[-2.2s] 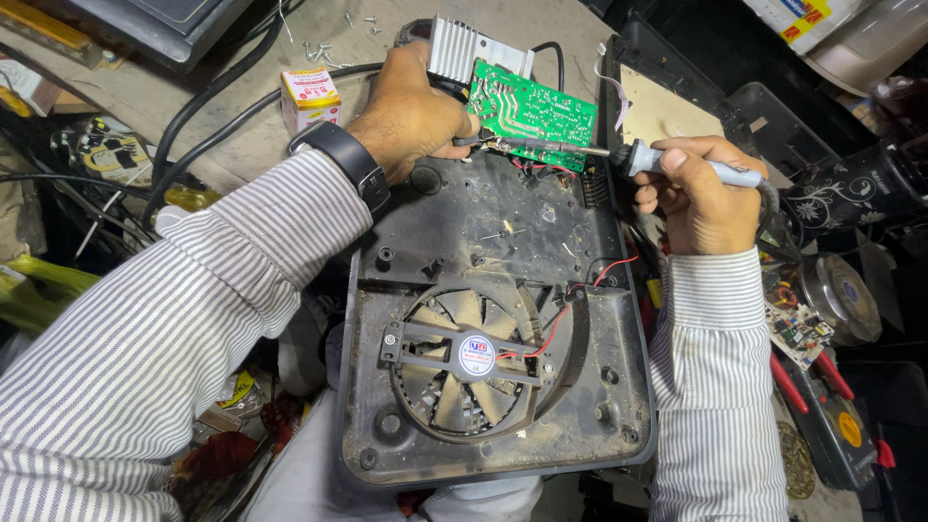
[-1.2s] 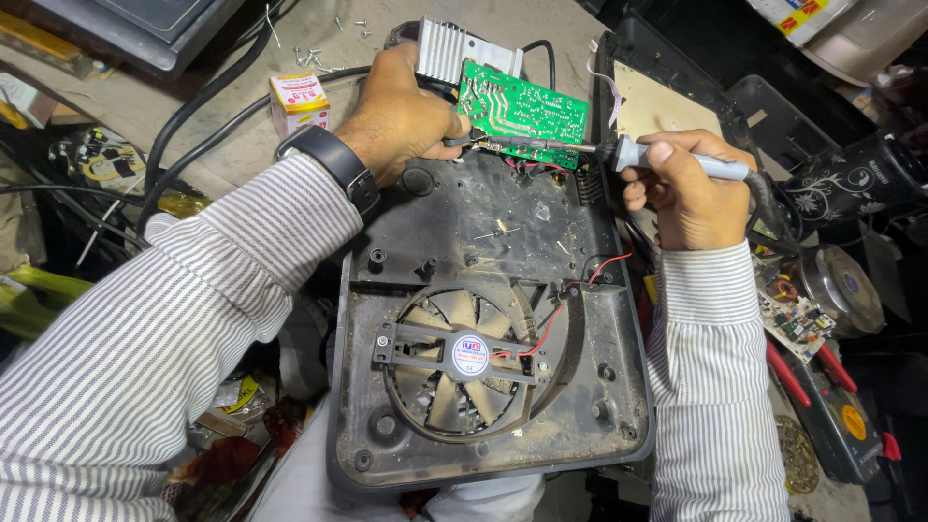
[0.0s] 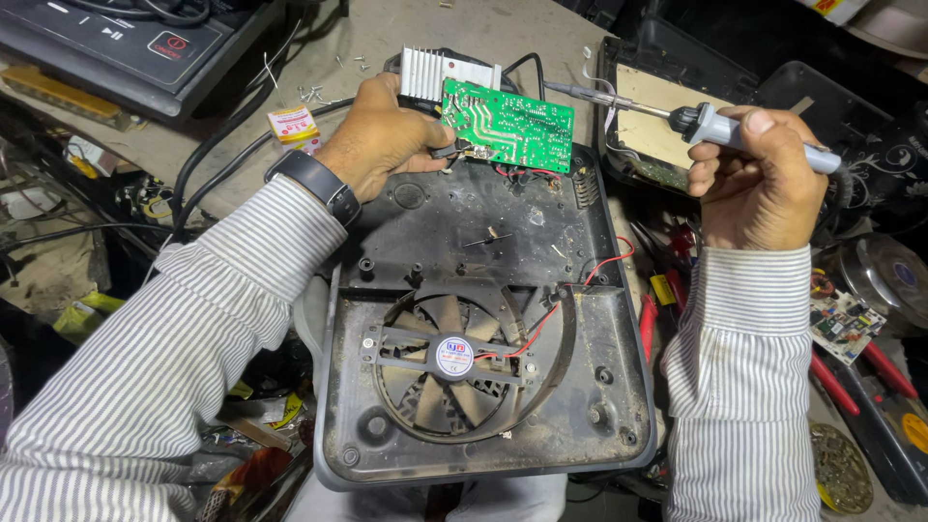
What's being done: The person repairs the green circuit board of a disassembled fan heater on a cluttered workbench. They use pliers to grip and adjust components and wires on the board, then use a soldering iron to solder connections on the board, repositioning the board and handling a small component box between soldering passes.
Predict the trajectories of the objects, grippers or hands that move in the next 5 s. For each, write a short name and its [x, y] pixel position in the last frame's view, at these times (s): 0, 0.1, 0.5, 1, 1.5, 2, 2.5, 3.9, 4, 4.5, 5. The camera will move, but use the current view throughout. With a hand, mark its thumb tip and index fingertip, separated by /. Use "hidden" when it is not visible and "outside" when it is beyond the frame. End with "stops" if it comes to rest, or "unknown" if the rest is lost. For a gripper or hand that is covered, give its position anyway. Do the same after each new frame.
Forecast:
soldering iron with grey-blue handle: [705, 125] [704, 125] [715, 122] [710, 122] [626, 144] [636, 151] [635, 152] [614, 146] stops
small yellow and white box: [294, 129] [294, 129] [293, 129] [291, 129] [369, 146] hidden hidden hidden hidden hidden hidden
left hand: [448, 131]/[429, 93] [444, 123]/[420, 92] [343, 102]/[304, 41] [319, 147]/[269, 74] [402, 129]/[380, 125] [395, 437]/[404, 430] [328, 469]/[344, 481] [428, 146]/[412, 143] stops
right hand: [761, 121]/[729, 122] [761, 122]/[730, 122] [774, 126]/[740, 135] [792, 120]/[739, 136] [686, 122]/[662, 141] [699, 123]/[663, 145] [699, 123]/[664, 143] [660, 122]/[645, 144] stops

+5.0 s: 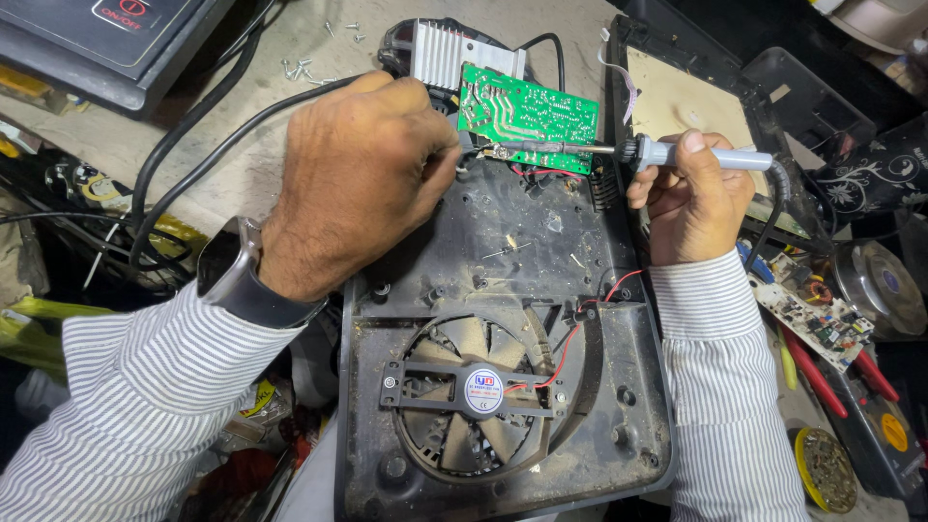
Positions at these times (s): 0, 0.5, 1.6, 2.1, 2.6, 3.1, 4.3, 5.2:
soldering iron with grey-blue handle: [642, 151] [644, 150] [642, 151] [642, 152] [642, 152] [642, 151] [672, 145] [720, 140]
small yellow and white box: hidden hidden hidden hidden hidden [326, 104] [302, 132] [270, 129]
left hand: [455, 152]/[438, 147] [458, 152]/[434, 153] [468, 149]/[458, 147] [468, 151]/[468, 141] [472, 139]/[475, 126] [340, 120]/[331, 24] [310, 164]/[307, 86] [430, 118]/[379, 166]
right hand: [698, 135]/[678, 150] [697, 135]/[678, 150] [695, 135]/[680, 149] [694, 136]/[679, 149] [693, 137]/[679, 152] [697, 139]/[684, 151] [737, 132]/[708, 141] [810, 136]/[745, 146]

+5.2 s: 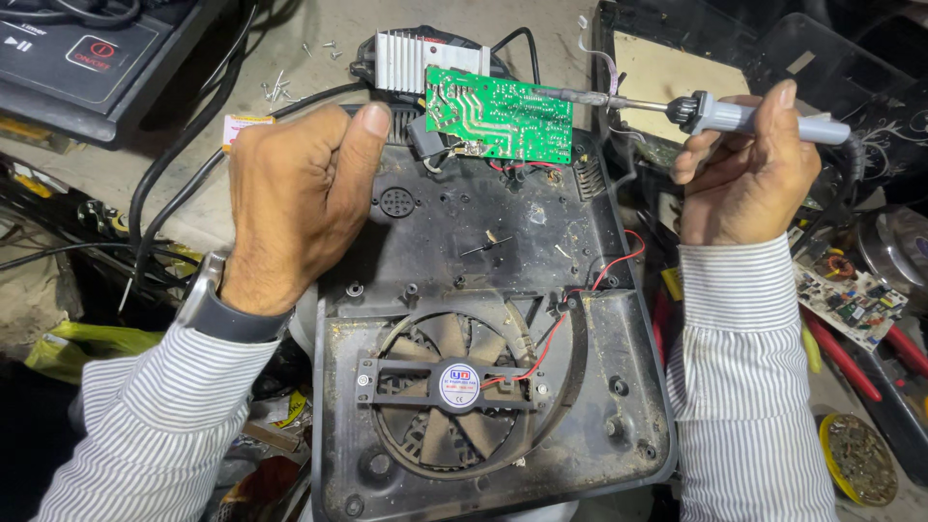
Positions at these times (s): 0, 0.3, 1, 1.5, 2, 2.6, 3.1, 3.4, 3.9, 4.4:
left hand: [386, 119]/[344, 171] [399, 164]/[354, 200] [408, 184]/[390, 156] [445, 190]/[401, 57] [442, 172]/[430, 67] [438, 183]/[435, 69] [430, 176]/[431, 72] [437, 161]/[436, 63] [443, 126]/[444, 47] [435, 126]/[427, 43]
right hand: [797, 96]/[732, 115] [808, 100]/[740, 127] [797, 110]/[734, 136] [779, 105]/[732, 139] [777, 107]/[745, 155] [774, 110]/[746, 144] [775, 112]/[743, 150] [767, 111]/[739, 151] [765, 108]/[744, 143] [765, 110]/[742, 143]

